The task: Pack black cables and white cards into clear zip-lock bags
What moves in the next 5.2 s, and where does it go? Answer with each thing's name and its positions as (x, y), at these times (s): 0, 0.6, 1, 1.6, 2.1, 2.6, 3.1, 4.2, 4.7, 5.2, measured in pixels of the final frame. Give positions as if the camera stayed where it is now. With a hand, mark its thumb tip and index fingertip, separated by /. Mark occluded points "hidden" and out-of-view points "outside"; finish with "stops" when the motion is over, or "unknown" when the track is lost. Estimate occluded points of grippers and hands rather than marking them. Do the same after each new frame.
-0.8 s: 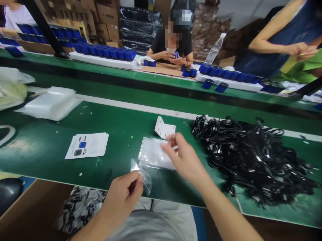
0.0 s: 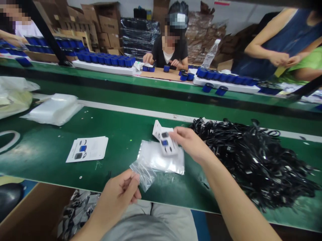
clear zip-lock bag: (143, 174) (136, 147) (141, 150) (149, 154) (150, 158) (146, 172) (145, 174) (147, 171) (145, 179) (153, 201)
folded white printed card: (167, 141) (143, 190) (145, 184) (153, 185) (153, 193) (148, 176) (143, 174) (142, 170) (141, 177) (148, 203)
coiled black cable: hidden hidden hidden hidden hidden hidden hidden (166, 187) (158, 184) (149, 200)
left hand: (140, 174)/(137, 191) (130, 162)/(128, 176) (135, 168)/(134, 184) (145, 174)/(144, 186) (146, 171)/(146, 185) (155, 192)/(158, 197) (156, 193)/(154, 201) (153, 186)/(157, 190) (155, 195)/(158, 206) (161, 207)/(161, 191)
right hand: (167, 133)/(173, 142) (141, 199)/(138, 201) (157, 195)/(149, 188) (168, 197)/(158, 190) (173, 202)/(162, 195) (169, 194)/(160, 194) (165, 188)/(161, 177) (169, 207)/(157, 189) (164, 182)/(165, 181) (163, 199)/(169, 204)

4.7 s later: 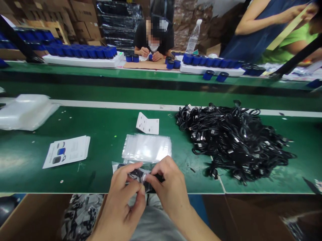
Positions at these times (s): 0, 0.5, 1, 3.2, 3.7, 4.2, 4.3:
clear zip-lock bag: (128, 174) (136, 195) (141, 193) (93, 221) hidden hidden hidden
folded white printed card: (126, 173) (134, 197) (142, 197) (96, 225) hidden hidden hidden
coiled black cable: (142, 177) (133, 194) (136, 194) (89, 223) hidden hidden hidden
clear zip-lock bag: hidden hidden hidden (143, 148) (142, 150) (130, 169) (128, 169)
left hand: (138, 188)/(141, 199) (145, 199)/(145, 183) (140, 175)/(143, 177) (105, 201)/(105, 214) (96, 211)/(110, 182) (127, 168)/(134, 166) (127, 167)/(133, 167)
right hand: (149, 174)/(150, 173) (148, 190)/(153, 195) (155, 177)/(153, 186) (140, 166)/(141, 154) (145, 163)/(137, 164) (146, 169)/(144, 177) (145, 167)/(146, 179)

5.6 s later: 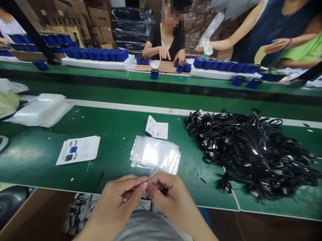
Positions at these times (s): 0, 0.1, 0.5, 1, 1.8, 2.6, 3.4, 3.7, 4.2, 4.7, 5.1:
clear zip-lock bag: (150, 178) (151, 177) (146, 176) (139, 181) (130, 178) (135, 178) (131, 168) (123, 159) (134, 157) (139, 174) (136, 182)
folded white printed card: (157, 129) (157, 129) (157, 129) (157, 129) (164, 130) (167, 132) (161, 168) (135, 205) (138, 200) (145, 181) (135, 182)
left hand: (146, 185)/(151, 183) (147, 185)/(152, 185) (142, 185)/(145, 194) (131, 194)/(128, 207) (126, 192)/(119, 204) (133, 189)/(128, 199) (128, 174)/(128, 188) (122, 168)/(121, 178) (130, 174)/(131, 182) (144, 193)/(148, 195) (146, 204)/(150, 212)
right hand: (150, 186)/(146, 195) (150, 187)/(147, 196) (149, 185)/(145, 185) (151, 186)/(150, 196) (151, 126)/(154, 121) (159, 123)/(164, 123) (164, 163)/(166, 171) (142, 198)/(143, 185) (148, 210)/(141, 196) (155, 199)/(151, 204) (149, 187)/(146, 189)

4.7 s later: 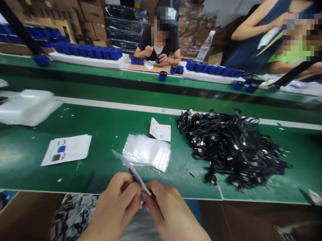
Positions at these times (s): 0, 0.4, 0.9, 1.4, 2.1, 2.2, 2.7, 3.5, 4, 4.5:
clear zip-lock bag: (131, 171) (127, 179) (129, 174) (131, 171) (135, 175) (130, 175) (135, 180) (137, 200) (148, 195) (149, 196)
folded white printed card: (137, 177) (127, 179) (127, 170) (129, 168) (132, 172) (127, 173) (131, 179) (134, 211) (150, 199) (152, 199)
coiled black cable: hidden hidden (202, 151) (146, 183) (155, 189) (152, 188) (143, 183) (134, 194) (143, 196) (145, 196)
left hand: (135, 188)/(139, 191) (138, 199)/(141, 206) (140, 182)/(139, 190) (140, 181)/(142, 189) (139, 189)/(143, 196) (140, 190)/(143, 196) (140, 195)/(144, 203) (145, 189)/(142, 193) (137, 179)/(140, 186) (139, 181)/(142, 188)
right hand: (146, 193)/(142, 199) (140, 183)/(138, 185) (207, 157)/(200, 162) (148, 186)/(143, 191) (155, 202)/(146, 177) (151, 197)/(144, 186) (152, 183)/(152, 195) (148, 192)/(146, 179) (159, 180)/(159, 191) (159, 181)/(159, 190)

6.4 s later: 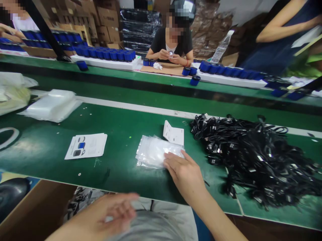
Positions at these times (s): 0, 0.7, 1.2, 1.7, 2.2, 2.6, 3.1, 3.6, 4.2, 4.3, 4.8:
clear zip-lock bag: (159, 154) (148, 174) (150, 178) (146, 177) (136, 174) (140, 173) (137, 174) (137, 174) (134, 163) (137, 163) (134, 157)
folded white printed card: (174, 134) (174, 134) (174, 134) (174, 134) (174, 134) (174, 134) (173, 134) (172, 134) (154, 195) (149, 196) (155, 194)
left hand: (139, 222)/(144, 188) (134, 176)/(133, 163) (150, 189)/(152, 195) (146, 191)/(147, 198) (144, 188)/(140, 202) (134, 182)/(133, 193) (140, 180)/(141, 191) (142, 177)/(140, 191) (143, 167)/(140, 182) (141, 165)/(136, 181) (135, 164)/(134, 177)
right hand: (166, 161)/(161, 161) (161, 181)/(159, 190) (148, 191)/(153, 199) (153, 193)/(152, 201) (148, 191)/(147, 201) (157, 180)/(157, 189) (164, 121)/(166, 121) (168, 123)/(168, 123) (157, 188)/(164, 197) (151, 187)/(155, 198) (153, 198)/(149, 203)

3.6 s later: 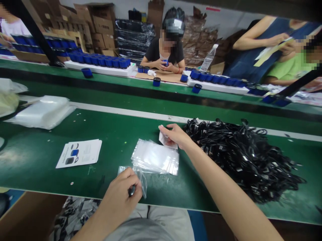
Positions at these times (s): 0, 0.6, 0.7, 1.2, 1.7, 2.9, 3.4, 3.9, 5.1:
clear zip-lock bag: (133, 179) (130, 168) (133, 168) (131, 162) (145, 176) (137, 187) (141, 182) (145, 177) (147, 176)
folded white printed card: (168, 138) (151, 200) (146, 201) (151, 199) (151, 183) (134, 186) (138, 179) (142, 173) (142, 169)
left hand: (138, 182)/(137, 196) (139, 171)/(136, 187) (137, 170)/(133, 186) (131, 169)/(130, 183) (146, 193)/(146, 200) (144, 205)/(148, 215) unknown
right hand: (163, 127)/(163, 128) (153, 192)/(160, 201) (147, 192)/(151, 202) (150, 203)/(145, 208) (157, 198)/(153, 206) (152, 192)/(145, 194) unknown

